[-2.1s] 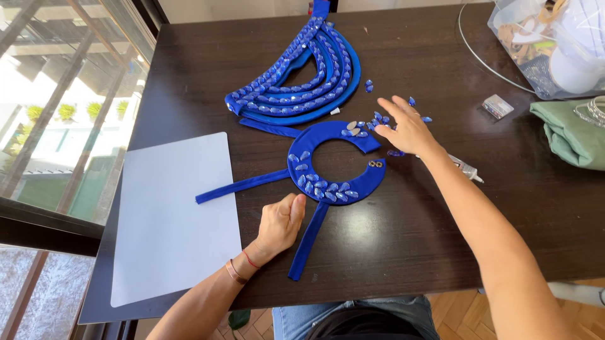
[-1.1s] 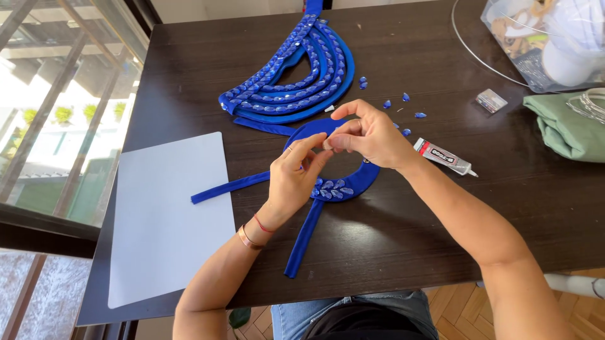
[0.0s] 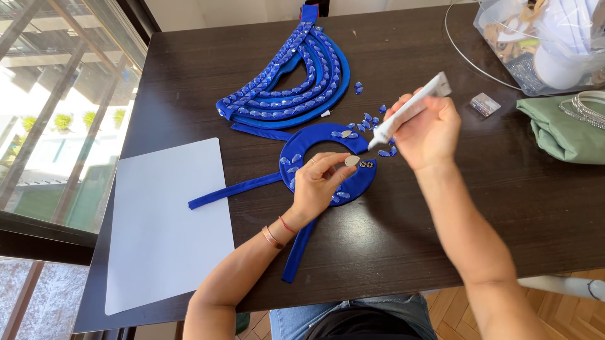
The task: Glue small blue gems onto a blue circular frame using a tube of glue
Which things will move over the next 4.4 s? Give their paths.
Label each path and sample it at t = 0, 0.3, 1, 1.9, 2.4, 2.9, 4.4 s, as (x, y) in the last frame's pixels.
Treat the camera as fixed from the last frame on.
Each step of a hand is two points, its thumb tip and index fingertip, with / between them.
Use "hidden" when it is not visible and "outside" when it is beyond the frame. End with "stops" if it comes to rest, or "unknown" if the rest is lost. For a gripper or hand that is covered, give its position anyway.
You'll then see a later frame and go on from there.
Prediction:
white glue tube: (411, 108) (396, 139) (393, 140) (396, 140) (409, 145) (425, 144) (425, 144)
small blue teardrop gem: (352, 161) (350, 163) (349, 161) (351, 163) (348, 159) (358, 168) (345, 184)
left hand: (354, 168)/(348, 155) (354, 169)/(349, 157) (352, 167)/(347, 155) (354, 169)/(349, 156) (353, 166)/(344, 154) (363, 176)/(355, 161) (308, 199)/(301, 190)
right hand: (427, 98)/(420, 95) (446, 99)/(408, 128) (441, 99)/(405, 134) (444, 101)/(406, 135) (400, 109)/(398, 116) (369, 160)/(355, 160) (346, 187)/(350, 186)

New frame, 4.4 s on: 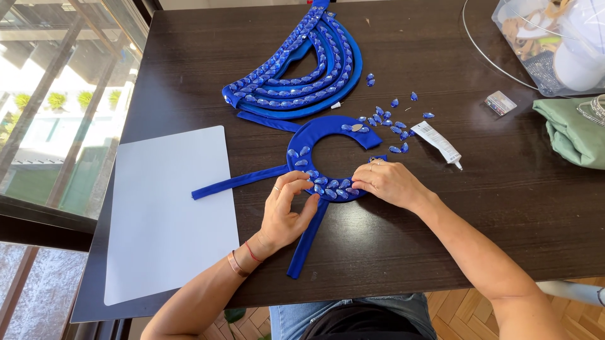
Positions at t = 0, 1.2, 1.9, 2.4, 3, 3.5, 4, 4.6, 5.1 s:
white glue tube: (437, 143) (437, 143) (437, 143) (437, 143) (437, 143) (437, 143) (437, 143) (442, 119) (408, 123)
small blue teardrop gem: (356, 127) (356, 127) (356, 127) (356, 127) (354, 126) (339, 135) (352, 158) (349, 157) (353, 164)
left hand: (316, 194)/(310, 184) (314, 192)/(309, 184) (318, 192)/(304, 191) (297, 179)/(293, 185) (290, 177)/(291, 182) (336, 153)/(329, 127) (356, 165)/(353, 150) (348, 166)/(342, 154) (356, 171)/(348, 160)
right hand: (354, 183)/(357, 182) (358, 184)/(356, 179) (399, 153)/(394, 145) (399, 152)/(396, 149) (353, 129)/(352, 126) (343, 134)/(343, 123) (356, 155)/(360, 137) (436, 139)/(433, 124) (390, 121)/(396, 102)

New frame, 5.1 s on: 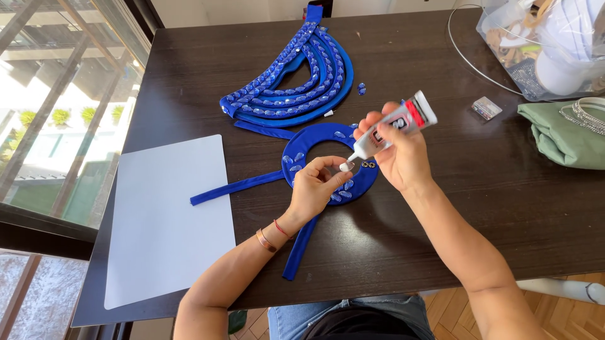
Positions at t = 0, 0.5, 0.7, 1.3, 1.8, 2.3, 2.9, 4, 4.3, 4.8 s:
white glue tube: (394, 127) (397, 125) (391, 137) (378, 143) (378, 142) (381, 142) (419, 147) (437, 148) stops
right hand: (379, 125)/(384, 108) (450, 94)/(405, 120) (440, 104)/(396, 134) (422, 106)/(383, 141) (425, 104)/(386, 139) (430, 104)/(390, 137) (417, 141)/(427, 138) (353, 171)/(348, 170) (354, 179)/(356, 166) (350, 174)/(355, 163)

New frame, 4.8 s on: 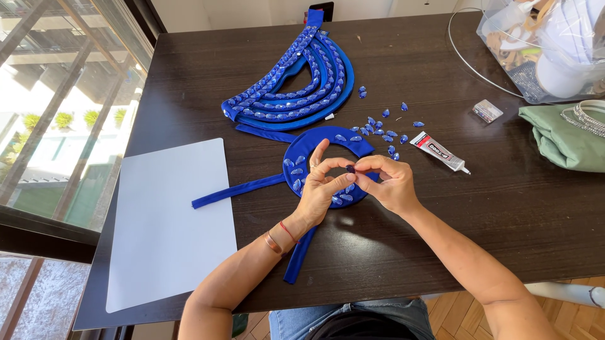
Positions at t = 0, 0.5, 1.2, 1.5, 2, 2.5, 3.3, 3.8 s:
small blue teardrop gem: (351, 169) (358, 190) stops
left hand: (354, 175)/(349, 163) (370, 254)/(367, 240) (386, 312)/(370, 301) (387, 313)/(370, 301) (389, 312)/(371, 301) (389, 313)/(371, 303) (392, 309)/(383, 296) (392, 308)/(384, 295)
right hand: (351, 177)/(356, 167) (361, 191)/(361, 189) (362, 197)/(361, 195) (362, 198)/(360, 194) (361, 195)/(357, 190) (358, 195)/(358, 194) (385, 151)/(388, 140) (390, 148)/(382, 142)

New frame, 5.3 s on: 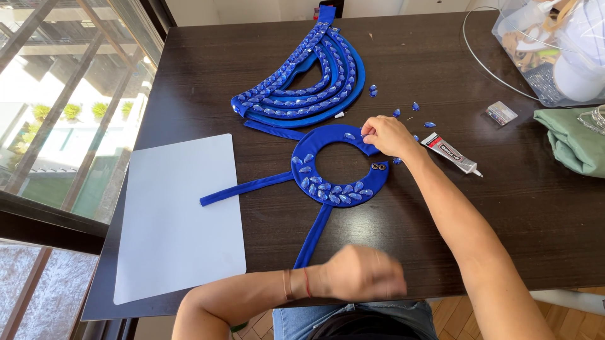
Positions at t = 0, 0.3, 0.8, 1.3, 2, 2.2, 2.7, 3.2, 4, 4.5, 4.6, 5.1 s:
white glue tube: (451, 154) (451, 154) (448, 143) (446, 132) (395, 131) (406, 128) (409, 135) (393, 145) (396, 141) (404, 139) (418, 130) (439, 152)
small blue teardrop gem: (365, 138) (342, 152) (333, 146) (327, 141) (337, 153) (340, 154) (353, 169) (350, 170) (348, 166) (345, 165) (343, 162) (289, 178)
left hand: (401, 291)/(399, 285) (344, 155)/(336, 142) (338, 148)/(335, 141) (327, 146)/(328, 138) (339, 156)/(336, 145) (342, 157)/(342, 146) (355, 175)/(352, 162) (354, 174)/(350, 162) (349, 172)/(345, 159) (346, 169)/(342, 156) (344, 167)/(341, 154) (291, 183)/(288, 175)
right hand: (366, 139)/(365, 136) (345, 154)/(344, 151) (406, 151)/(412, 117) (445, 145)/(444, 135) (425, 88)/(403, 95) (450, 91)/(417, 94) (457, 100)/(422, 119) (445, 103)/(405, 130) (450, 100)/(408, 127) (454, 97)/(414, 124) (473, 93)/(431, 110) (435, 130)/(442, 123)

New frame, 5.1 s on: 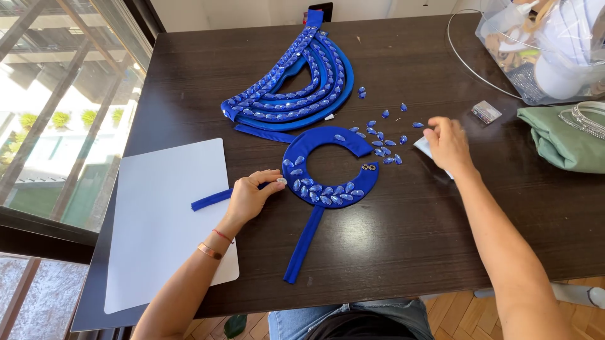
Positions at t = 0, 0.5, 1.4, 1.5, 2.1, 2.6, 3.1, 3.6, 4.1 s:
white glue tube: (428, 151) (441, 160) stops
blue circular frame with straps: (309, 188) (331, 203) (377, 182) (373, 186) stops
small blue teardrop gem: (282, 180) (302, 211) (342, 205) (327, 194) (331, 189) (334, 190) (325, 197) hidden hidden
left hand: (284, 185)/(281, 177) (304, 220)/(302, 212) (350, 224)/(349, 218) (331, 198)/(329, 191) (338, 198)/(334, 194) (336, 199)/(332, 193) (323, 205)/(318, 202) (325, 209)/(318, 204) (330, 202)/(317, 205)
right hand: (424, 129)/(430, 122) (364, 175)/(375, 172) (365, 137)/(369, 131) (367, 146)/(371, 137) (338, 205)/(329, 187) (340, 193)/(332, 189) (392, 181)/(383, 170) (393, 183)/(387, 173) (378, 191)/(373, 181)

